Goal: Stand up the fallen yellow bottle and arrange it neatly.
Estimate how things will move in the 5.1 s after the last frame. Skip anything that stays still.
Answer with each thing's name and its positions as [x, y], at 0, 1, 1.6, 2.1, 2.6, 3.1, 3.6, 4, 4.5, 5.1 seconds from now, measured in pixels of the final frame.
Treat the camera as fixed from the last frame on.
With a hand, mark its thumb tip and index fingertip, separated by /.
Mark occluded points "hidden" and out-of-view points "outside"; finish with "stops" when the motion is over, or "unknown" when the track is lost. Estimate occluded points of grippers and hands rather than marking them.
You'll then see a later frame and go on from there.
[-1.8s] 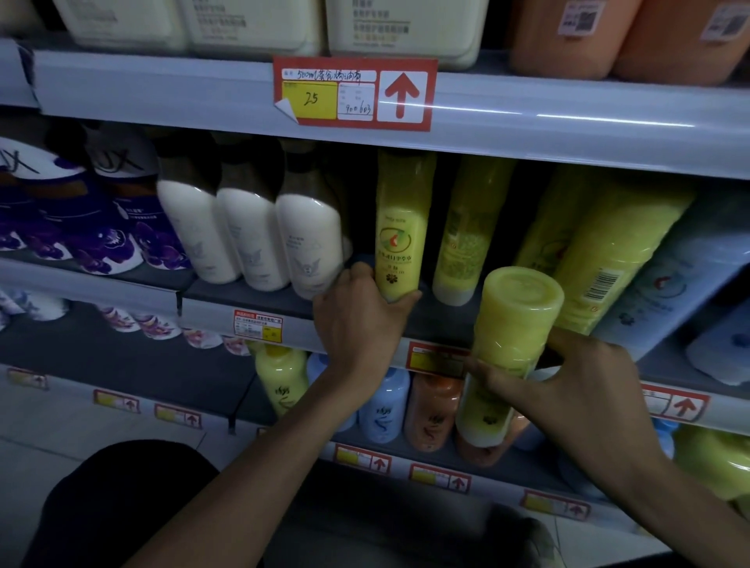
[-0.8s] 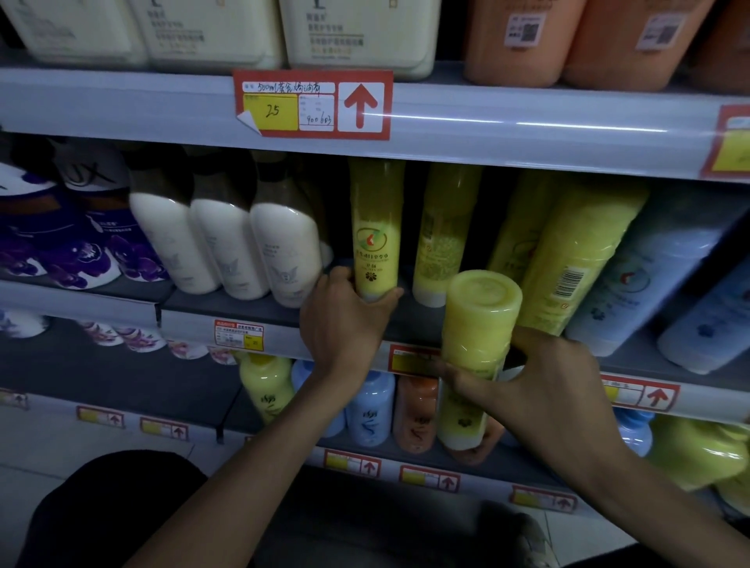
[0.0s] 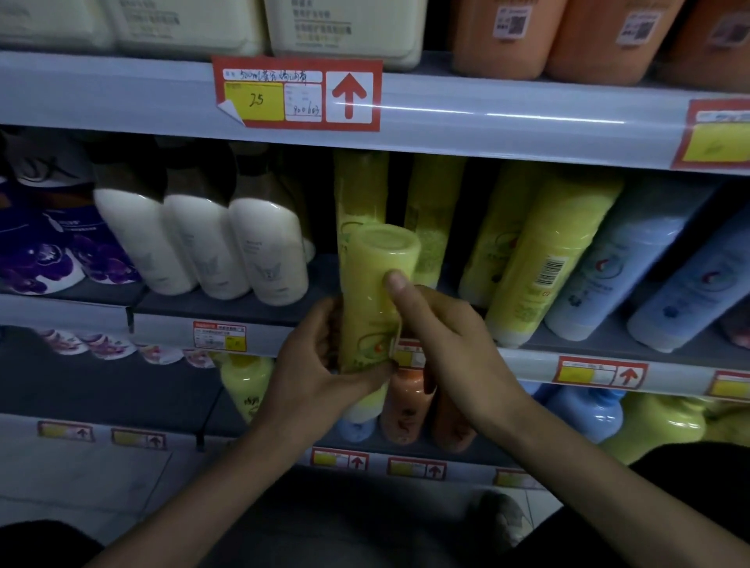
yellow bottle with white cap: [374, 319] [342, 305] [346, 304] [344, 303] [340, 301] [345, 312] [375, 287] [415, 262] [443, 242] [432, 240]
yellow bottle with white cap: [430, 220] [420, 227] [416, 225] [420, 224] [422, 221] [422, 217] [437, 196] stops
left hand: [393, 371]/[362, 305] [371, 344]/[343, 291] [378, 345]/[346, 291] [374, 346]/[343, 289] [370, 348]/[339, 292] [374, 360]/[343, 302] [404, 336]/[367, 274] [435, 316]/[396, 248] [447, 301]/[413, 234] [413, 306]/[397, 273]
right hand: [390, 279]/[376, 321] [389, 290]/[417, 274] [384, 285]/[418, 280] [384, 284]/[420, 276] [392, 271]/[416, 279] [391, 265]/[419, 269] [422, 281]/[428, 269] [429, 342]/[414, 314] [417, 319]/[423, 286] [405, 299]/[422, 280]

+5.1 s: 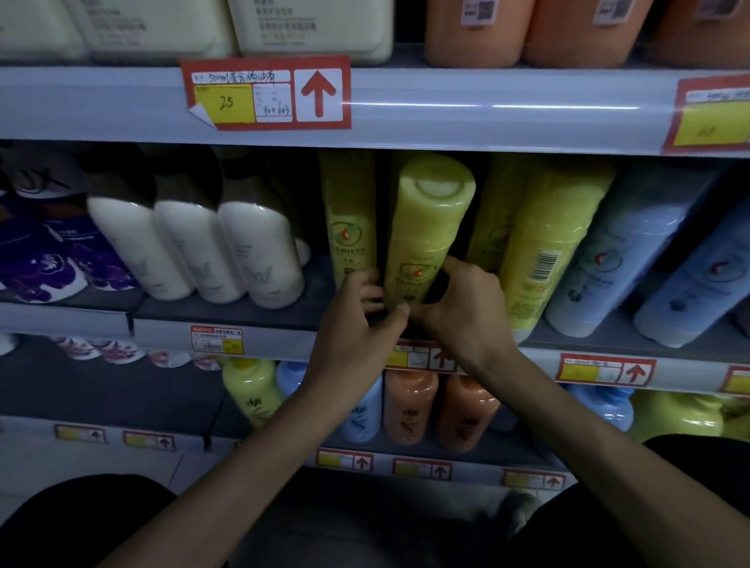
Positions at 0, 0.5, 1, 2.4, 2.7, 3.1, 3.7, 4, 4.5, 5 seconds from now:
yellow bottle with white cap: [423, 238] [412, 230] stops
yellow bottle with white cap: [547, 249] [547, 249] [547, 249] [540, 251] [538, 254] [604, 272] [667, 295] [688, 298] [691, 300] [683, 297]
yellow bottle with white cap: [495, 217] [495, 217] [495, 217] [495, 217] [495, 217] [505, 230] [500, 233] [495, 227] [472, 220] [466, 221]
left hand: [405, 305]/[388, 272] [402, 312]/[393, 268] [403, 311]/[389, 264] [495, 299]/[489, 262] [503, 291]/[501, 264] [491, 299]/[487, 272] [513, 291]/[472, 295] [500, 281]/[468, 287] [476, 269]/[457, 282] [469, 265]/[450, 279]
right hand: [398, 299]/[416, 278] [391, 295]/[416, 266] [390, 292]/[424, 262] [514, 299]/[555, 274] [514, 289]/[545, 273] [559, 326]/[595, 290] [615, 351]/[643, 330] [633, 358]/[682, 352] [630, 359]/[678, 358] [626, 359]/[673, 358]

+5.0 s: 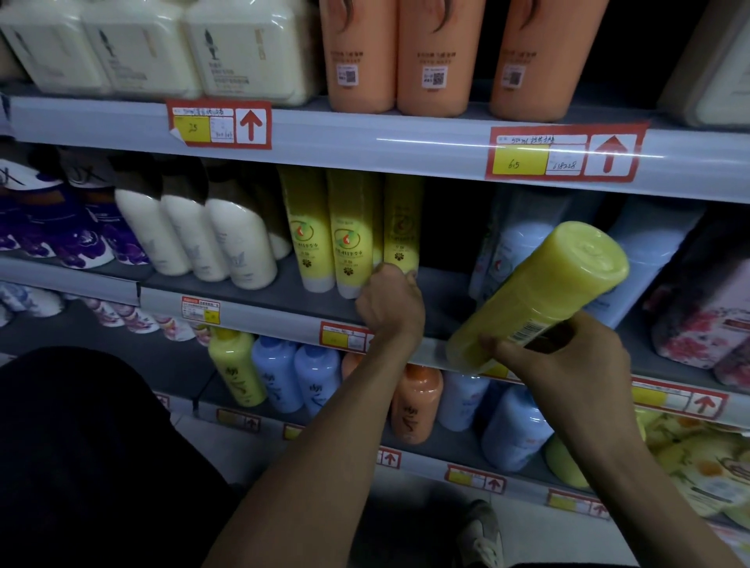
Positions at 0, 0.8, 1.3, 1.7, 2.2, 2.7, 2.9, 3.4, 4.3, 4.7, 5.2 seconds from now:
yellow bottle with white cap: [537, 297] [463, 273] [436, 266] [425, 250] [417, 252] [412, 247] [414, 247] [415, 245] [356, 311] [331, 289] [382, 283]
yellow bottle with white cap: [402, 228] [361, 218] stops
left hand: [410, 267]/[397, 279] [408, 304]/[409, 303] [387, 305]/[399, 296] [385, 303]/[392, 286] [382, 310]/[385, 286] [384, 300]/[405, 278] [378, 298]/[396, 273] [383, 307]/[389, 284] [302, 294]/[322, 299] [295, 264]/[293, 255] [359, 270]/[359, 247]
right hand: [491, 345]/[522, 345] [428, 312]/[456, 291] [400, 302]/[428, 270] [383, 279]/[416, 261] [382, 304]/[402, 280] [396, 316]/[410, 269] [406, 318]/[424, 283] [388, 307]/[417, 279] [404, 326]/[417, 284] [367, 346]/[379, 295] [361, 345]/[376, 321]

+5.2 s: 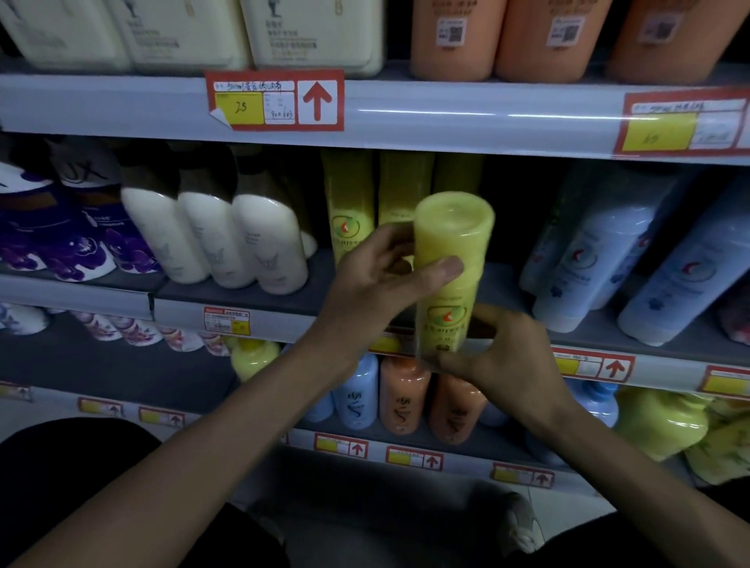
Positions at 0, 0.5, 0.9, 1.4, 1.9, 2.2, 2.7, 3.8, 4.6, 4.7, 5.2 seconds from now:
yellow bottle with white cap: [448, 281] [480, 237] [463, 231] [460, 231] [472, 240] [472, 246] [470, 234] [454, 227] stops
left hand: [448, 271]/[433, 243] [433, 310]/[436, 276] [432, 294]/[432, 267] [432, 299]/[429, 270] [403, 281]/[412, 257] [352, 288]/[377, 280] [395, 315]/[415, 294] [440, 323]/[457, 287] [377, 290]/[367, 280] [385, 295]/[376, 286] [401, 281]/[382, 287]
right hand: [431, 352]/[441, 324] [441, 302]/[458, 273] [429, 293]/[454, 261] [430, 293]/[456, 256] [443, 310]/[458, 273] [450, 320]/[465, 272] [439, 296]/[460, 260] [435, 297]/[458, 268] [420, 287]/[466, 255] [418, 286]/[463, 258] [422, 283]/[462, 262]

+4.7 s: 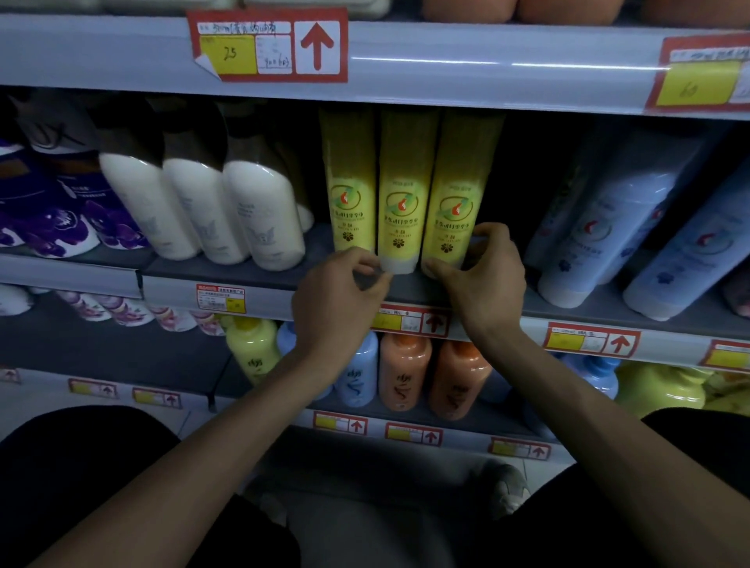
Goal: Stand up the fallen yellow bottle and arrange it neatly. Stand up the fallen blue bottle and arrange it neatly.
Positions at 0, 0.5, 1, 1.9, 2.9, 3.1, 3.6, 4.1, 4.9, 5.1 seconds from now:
light blue bottle: [604, 219] [604, 219] [604, 219] [604, 219] [661, 240] [713, 249] outside [737, 264] [630, 225] [588, 218]
light blue bottle: [560, 199] [560, 199] [560, 199] [560, 199] [560, 199] [560, 199] [578, 192] [549, 190] stops
left hand: [387, 270]/[378, 261] [403, 256]/[383, 263] [402, 255]/[384, 268] [574, 274]/[558, 242] [547, 274]/[554, 258] [546, 273]/[539, 253] [581, 256]/[525, 238] [544, 255]/[504, 249] [531, 270]/[515, 256] [531, 290]/[528, 271]
right hand: [422, 261]/[468, 232] [426, 258]/[467, 236] [427, 257]/[468, 234] [615, 287]/[647, 263] [596, 290]/[628, 272] [633, 305]/[663, 277] [648, 322]/[678, 295] [644, 321]/[672, 290] [571, 280]/[599, 251] [551, 272]/[592, 239]

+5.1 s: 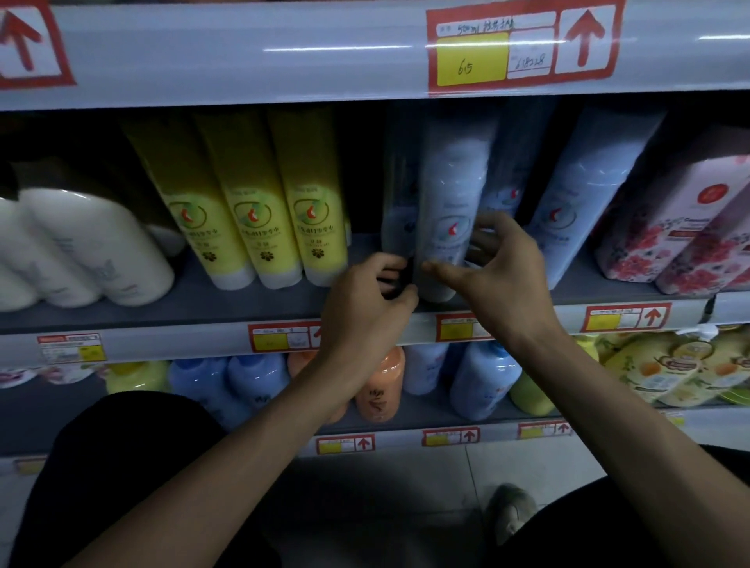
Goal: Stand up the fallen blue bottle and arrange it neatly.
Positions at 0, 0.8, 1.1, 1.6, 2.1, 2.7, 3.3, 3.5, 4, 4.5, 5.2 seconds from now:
light blue bottle: [451, 205] [428, 202] [419, 203] [412, 204] stops
light blue bottle: [513, 170] [513, 170] [513, 170] [513, 170] [513, 170] [513, 170] [508, 187] [505, 185] [488, 182] [473, 181] [469, 182]
left hand: [412, 286]/[407, 266] [410, 282]/[402, 252] [402, 278]/[393, 249] [392, 279]/[387, 249] [394, 281]/[385, 248] [401, 285]/[415, 254] [477, 259]/[458, 224] [488, 253]/[464, 226] [494, 246]/[480, 225] [494, 249]/[464, 225] [485, 270]/[482, 239]
right hand: [425, 266]/[460, 226] [430, 286]/[439, 245] [429, 283]/[429, 241] [424, 282]/[426, 239] [424, 286]/[426, 239] [466, 283]/[469, 249] [492, 282]/[495, 247] [483, 270]/[491, 228] [479, 261]/[489, 224] [474, 255]/[478, 219] [468, 270]/[479, 229]

